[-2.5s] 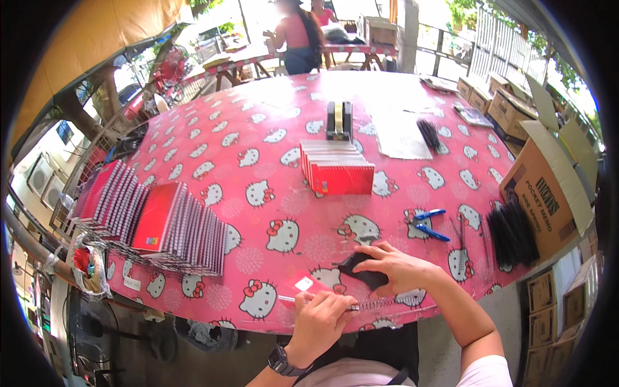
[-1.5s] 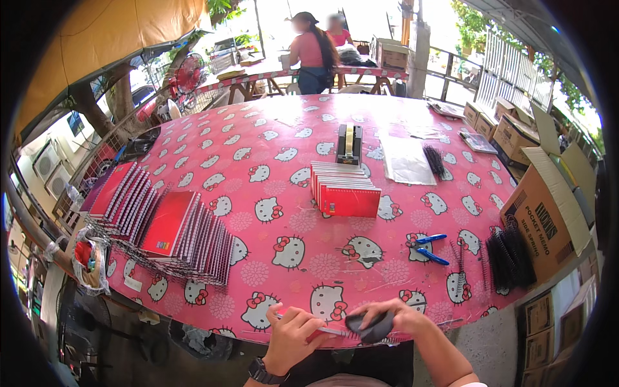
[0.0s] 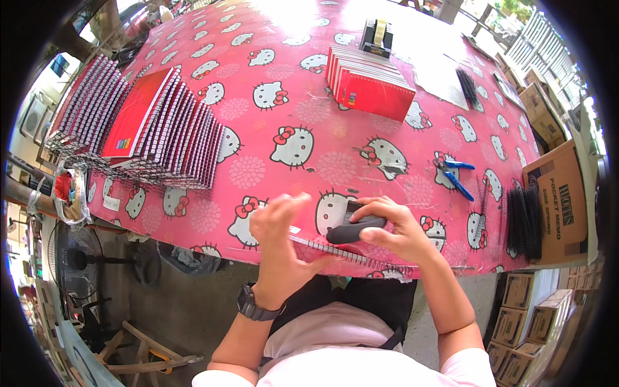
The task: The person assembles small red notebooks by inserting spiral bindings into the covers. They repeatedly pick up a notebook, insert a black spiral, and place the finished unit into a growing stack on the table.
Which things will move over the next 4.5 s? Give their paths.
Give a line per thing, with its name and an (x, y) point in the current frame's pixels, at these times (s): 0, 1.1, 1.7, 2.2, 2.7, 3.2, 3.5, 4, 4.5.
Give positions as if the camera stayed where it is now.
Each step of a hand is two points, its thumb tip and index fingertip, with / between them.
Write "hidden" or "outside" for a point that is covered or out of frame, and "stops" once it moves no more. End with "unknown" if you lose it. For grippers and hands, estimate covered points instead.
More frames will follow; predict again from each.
black curved rubber pad: (354, 227) (377, 193) (373, 187) stops
small red notebook: (327, 252) (340, 235) (366, 234) (371, 239) (371, 241) (362, 253) (172, 203) (149, 110) (131, 111)
black spiral coil: (358, 259) (352, 233) (374, 219) (380, 224) (379, 225) (354, 231) (191, 183) (166, 110) (148, 110)
left hand: (340, 252)/(300, 195) (330, 236)/(308, 220) (348, 219)/(345, 207) (353, 226)/(350, 209) (352, 228)/(350, 213) (356, 234)/(348, 216) (118, 108)/(147, 116) (183, 77)/(180, 66) (363, 82)/(367, 66)
right hand: (367, 246)/(355, 224) (368, 219)/(376, 179) (366, 229)/(365, 203) (370, 226)/(374, 189) (362, 230)/(369, 208) (361, 235)/(365, 222) (396, 214)/(411, 174) (392, 219)/(399, 191) (400, 200)/(407, 182)

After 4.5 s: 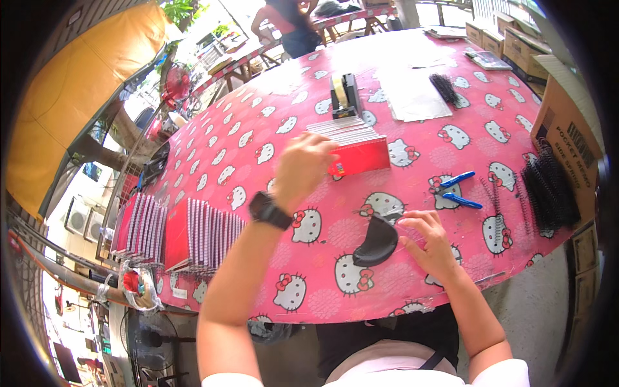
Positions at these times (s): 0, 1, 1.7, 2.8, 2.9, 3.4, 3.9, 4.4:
small red notebook: (359, 158) (350, 276) (355, 281) (364, 280) (364, 280) (363, 281) (360, 283) (352, 290)
black spiral coil: hidden hidden hidden (409, 267) (407, 266) (401, 271) (399, 275) (397, 284)
left hand: (332, 157)/(330, 141) (347, 276)/(348, 268) (351, 285)/(358, 275) (365, 281)/(368, 269) (364, 282)/(368, 270) (368, 282)/(367, 273) (370, 285)/(368, 275) (375, 291)/(376, 282)
right hand: (403, 241)/(403, 223) (369, 280)/(366, 263) (388, 268)/(386, 257) (404, 274)/(393, 262) (401, 273)/(392, 262) (400, 275)/(393, 270) (400, 280)/(385, 263) (387, 290)/(388, 278)

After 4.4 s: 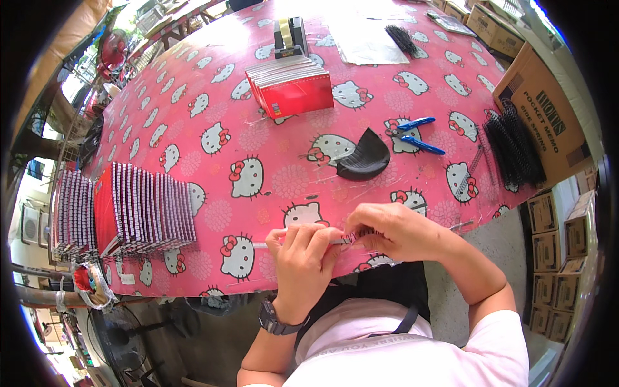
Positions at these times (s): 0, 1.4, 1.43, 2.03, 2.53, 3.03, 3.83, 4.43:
black curved rubber pad: (365, 157) (359, 223) (360, 226) (333, 228) (327, 222) (319, 213) (339, 179) (339, 179)
small red notebook: (309, 245) (314, 247) (314, 247) (302, 238) (321, 244) (324, 243) (330, 248) (334, 245)
black spiral coil: (364, 234) (370, 254) (378, 250) (362, 239) (352, 247) (342, 237) (325, 237) (347, 237)
left hand: (337, 245)/(338, 233) (322, 249)/(318, 238) (322, 248)/(317, 237) (310, 239)/(263, 199) (310, 243)/(292, 232) (303, 241)/(289, 235) (327, 241)/(316, 225) (337, 246)/(324, 235)
right hand: (353, 242)/(352, 228) (364, 239)/(351, 219) (366, 243)/(351, 224) (348, 232)/(330, 215) (343, 231)/(324, 220) (328, 228)/(313, 214) (319, 268)/(309, 214) (326, 249)/(335, 230)

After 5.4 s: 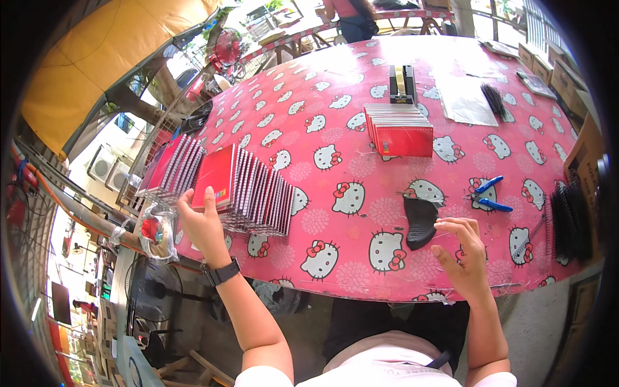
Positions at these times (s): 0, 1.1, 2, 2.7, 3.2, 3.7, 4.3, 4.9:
small red notebook: (216, 178) (224, 163) (219, 177) stops
small red notebook: (405, 142) (405, 142) (395, 147) (388, 251) (386, 251) (394, 256) stops
black spiral coil: (535, 235) (535, 235) (535, 235) (535, 235) (535, 235) (532, 232) (451, 250) (445, 255)
left hand: (205, 185)/(186, 189) (249, 178)/(242, 168) (378, 140)/(379, 133) (381, 250)/(372, 224) (404, 256)/(408, 242) (408, 257)/(417, 251) (416, 256)/(423, 248) (416, 257)/(421, 249)
right hand: (434, 249)/(441, 225) (448, 242)/(452, 231) (419, 266)/(415, 250) (410, 260)/(413, 249) (401, 265)/(406, 249) (531, 220)/(539, 216) (442, 257)/(440, 245) (439, 264)/(436, 249)

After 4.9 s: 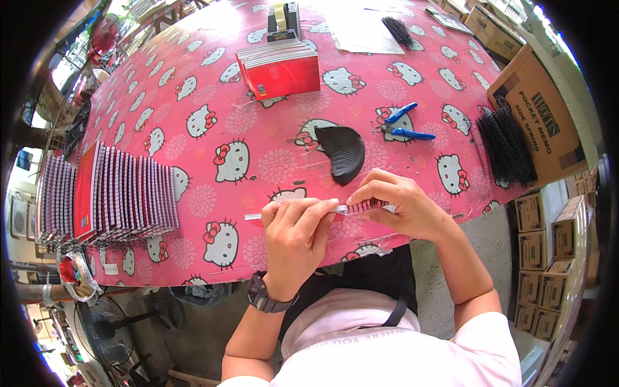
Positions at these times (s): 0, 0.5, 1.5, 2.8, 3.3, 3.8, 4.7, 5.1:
black curved rubber pad: (342, 152) (342, 152) (356, 195) (318, 228) (308, 207) (303, 215) (335, 149) (335, 149)
small red notebook: (302, 216) (305, 224) (297, 231) (282, 236) (294, 230) (295, 235) (306, 240) (301, 242)
black spiral coil: (366, 206) (364, 215) (361, 222) (339, 247) (335, 237) (328, 236) (309, 222) (286, 223)
left hand: (330, 214)/(333, 204) (335, 226)/(336, 206) (318, 234)/(305, 223) (281, 235)/(244, 204) (270, 229)/(260, 213) (266, 230)/(259, 210) (287, 223)/(278, 209) (295, 221)/(284, 212)
right hand: (361, 216)/(351, 200) (359, 212)/(341, 187) (365, 218)/(343, 187) (332, 232)/(311, 221) (312, 218)/(301, 208) (301, 218)/(291, 210) (287, 232)/(291, 209) (296, 220)/(299, 208)

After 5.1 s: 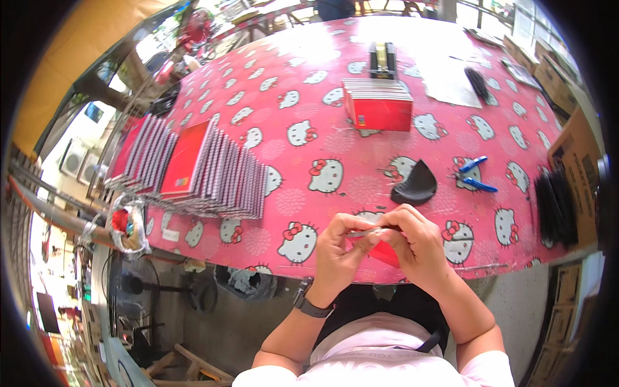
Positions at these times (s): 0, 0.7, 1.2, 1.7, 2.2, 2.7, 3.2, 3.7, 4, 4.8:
small red notebook: (381, 250) (166, 161) (178, 164) (180, 156) stops
small red notebook: (382, 114) (382, 114) (382, 114) (390, 112) (388, 109) (386, 125) (387, 125) (383, 129) (383, 127) (383, 124)
black spiral coil: (372, 232) (173, 155) (191, 164) (195, 156) stops
left hand: (375, 235)/(367, 226) (158, 102)/(167, 111) (210, 133)/(204, 128) (368, 109)/(366, 93) (375, 96)/(376, 91) (373, 122)/(376, 118) (374, 118)/(376, 114) (372, 129)/(374, 123) stops
right hand: (378, 233)/(383, 224) (424, 204)/(424, 186) (423, 203)/(421, 195) (441, 174)/(439, 168) (442, 171)/(441, 165) (434, 175)/(433, 169) (432, 180)/(432, 174) (431, 184)/(431, 177) (417, 146)/(418, 128) (398, 138)/(404, 113)

